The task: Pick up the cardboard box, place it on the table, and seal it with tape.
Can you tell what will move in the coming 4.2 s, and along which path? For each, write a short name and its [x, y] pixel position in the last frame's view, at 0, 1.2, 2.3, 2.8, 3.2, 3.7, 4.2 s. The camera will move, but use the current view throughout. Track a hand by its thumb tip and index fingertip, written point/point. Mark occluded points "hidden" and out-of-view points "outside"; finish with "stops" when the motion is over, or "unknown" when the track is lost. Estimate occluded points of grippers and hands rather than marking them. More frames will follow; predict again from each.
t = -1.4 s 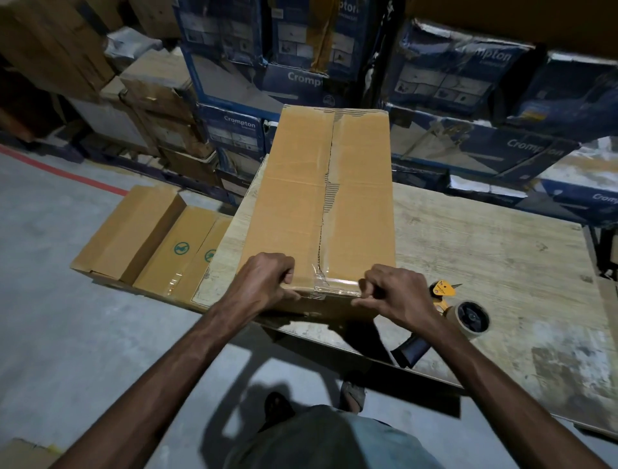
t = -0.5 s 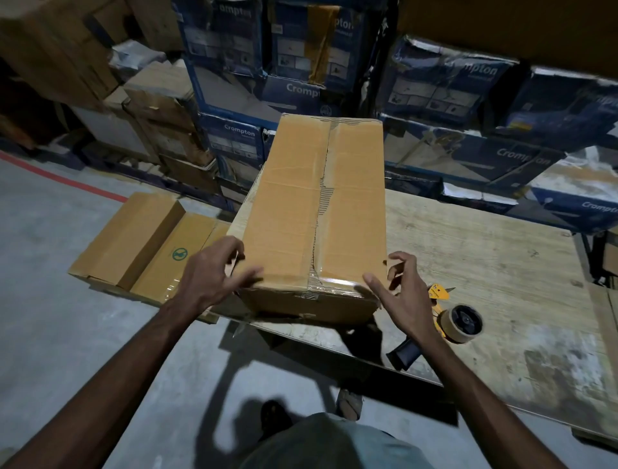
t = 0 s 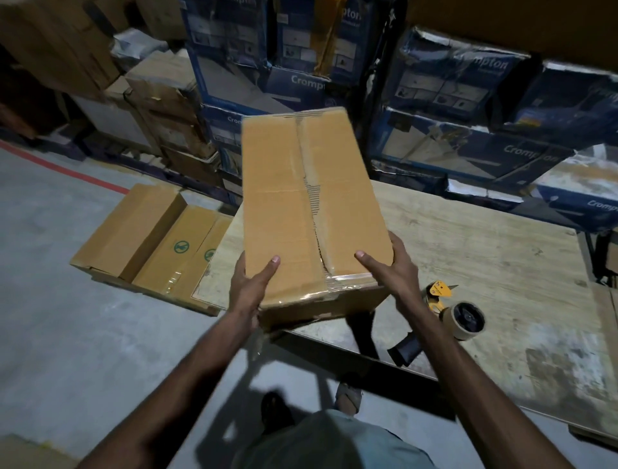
long brown cardboard box with torn taped seam: [311, 208] [307, 207] [350, 220] [398, 219] [412, 222] [427, 225] [429, 225]
yellow and black tape dispenser: [441, 317] [441, 317] [457, 281] [481, 263] [501, 250] [542, 234] [551, 229]
left hand: [279, 257]/[259, 250] [251, 199]/[228, 173] [301, 294]/[284, 293] [384, 327]/[346, 336] unknown
right hand: [359, 251]/[383, 230] [319, 264]/[330, 242] [441, 259]/[454, 254] [443, 269]/[456, 283] [478, 263]/[503, 268] [537, 249]/[551, 239] [539, 244]/[550, 235]

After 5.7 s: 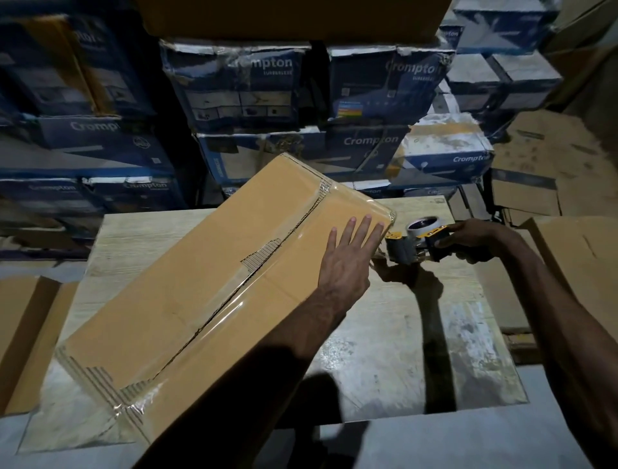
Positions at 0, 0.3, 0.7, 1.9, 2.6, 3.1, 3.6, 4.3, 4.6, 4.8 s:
yellow and black tape dispenser: [421, 240] [413, 263] [408, 275] [415, 283] [416, 291] [408, 340] [329, 372] [225, 367] [220, 358] [221, 359]
left hand: [359, 272]/[378, 219] [362, 271]/[377, 218] [363, 272]/[377, 219] [364, 270]/[377, 218] [362, 271]/[375, 217] [369, 262]/[369, 247] [301, 360]/[302, 331] [170, 385]/[178, 373] [166, 386]/[176, 362] [165, 386]/[176, 360]
right hand: [441, 247]/[442, 246] [435, 267]/[439, 280] [417, 282]/[425, 289] [380, 274]/[396, 264] [385, 275]/[399, 275] [399, 303]/[415, 302] [301, 354]/[346, 342] [158, 391]/[210, 339] [139, 409]/[186, 325] [138, 415]/[188, 319]

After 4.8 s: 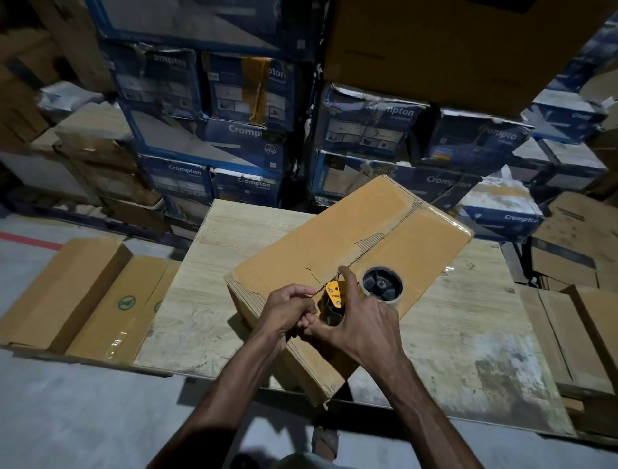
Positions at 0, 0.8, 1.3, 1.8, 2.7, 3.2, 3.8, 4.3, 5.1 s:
yellow and black tape dispenser: [359, 298] [363, 316] [353, 318] [352, 317] [283, 302] [286, 294] [280, 301] [272, 307] [273, 305]
left hand: [305, 314]/[313, 298] [306, 284]/[313, 270] [303, 278]/[303, 264] [300, 284]/[303, 266] [234, 301]/[249, 267] [230, 269]/[231, 236] [221, 263]/[223, 236] [226, 272]/[230, 254] [220, 307]/[238, 270]
right hand: [308, 317]/[347, 262] [311, 337]/[341, 275] [354, 357]/[390, 348] [324, 351]/[353, 333] [303, 347]/[295, 325] [295, 346]/[289, 327] [292, 353]/[287, 332] [283, 359]/[282, 335] [283, 359]/[278, 330]

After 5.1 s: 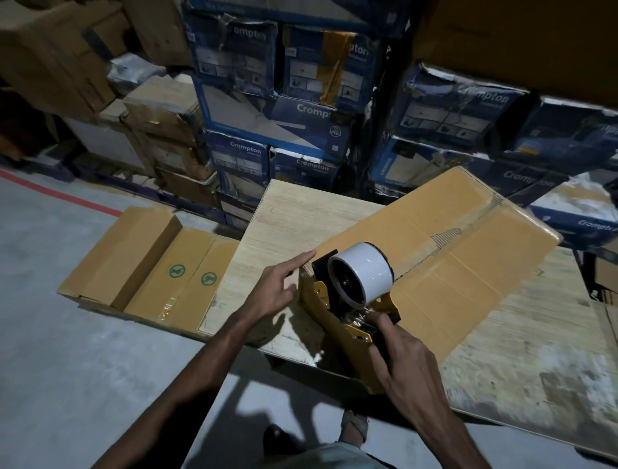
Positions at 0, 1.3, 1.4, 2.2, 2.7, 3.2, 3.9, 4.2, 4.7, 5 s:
long brown cardboard box with torn taped seam: [425, 266] [420, 267] [421, 267] [427, 271] [429, 275] [427, 278] [430, 277] [435, 283] [435, 277] [433, 274]
yellow and black tape dispenser: [355, 292] [398, 349] [405, 357] [443, 406] [450, 417] outside [429, 436] [438, 441] [481, 468] [503, 413]
left hand: [292, 287]/[314, 253] [300, 276]/[316, 261] [300, 276]/[316, 261] [309, 292]/[319, 262] [369, 371]/[394, 351] [365, 363]/[397, 346] [393, 384]/[394, 346] [399, 387]/[398, 347] [409, 377]/[406, 336] [406, 374]/[399, 336]
right hand: [367, 347]/[364, 318] [417, 416]/[417, 388] [422, 427]/[422, 398] outside/[463, 455] outside/[476, 465] outside outside outside outside [475, 427]/[485, 420]

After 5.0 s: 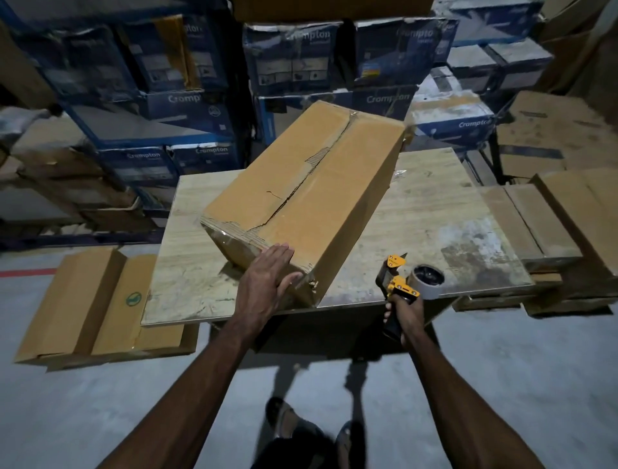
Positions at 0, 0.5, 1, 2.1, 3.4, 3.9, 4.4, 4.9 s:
long brown cardboard box with torn taped seam: [304, 191] [309, 182] [297, 176] [296, 167] [304, 173] [306, 173] [305, 176] [312, 180]
yellow and black tape dispenser: [406, 284] [396, 269] [393, 257] stops
left hand: [298, 274]/[287, 248] [326, 264]/[313, 244] [203, 218]/[229, 200] [230, 245]/[249, 226] [250, 236]/[242, 221] [240, 240]/[232, 216] [237, 239]/[232, 218] [258, 188]/[256, 193]
right hand: [389, 304]/[399, 297] [380, 276]/[392, 285] [346, 280]/[336, 235] [318, 274]/[322, 236] [318, 256]/[342, 246] [332, 266]/[349, 250] [330, 269]/[352, 234] [336, 213]/[370, 217]

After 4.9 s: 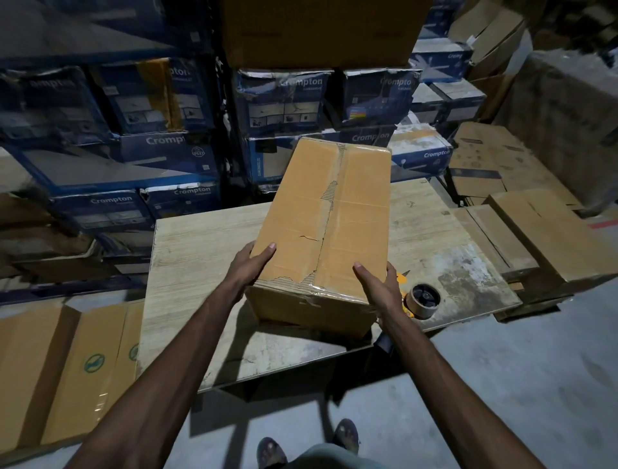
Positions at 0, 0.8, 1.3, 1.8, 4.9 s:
long brown cardboard box with torn taped seam: [325, 227] [308, 257] [300, 227] [403, 180] [616, 200]
left hand: [274, 241]/[266, 243] [258, 272]/[254, 287] [261, 242]/[248, 226] [349, 213]/[326, 192] [609, 224]/[585, 215]
right hand: [359, 262]/[385, 260] [344, 282]/[364, 284] [339, 259]/[348, 253] [458, 242]/[468, 224] outside

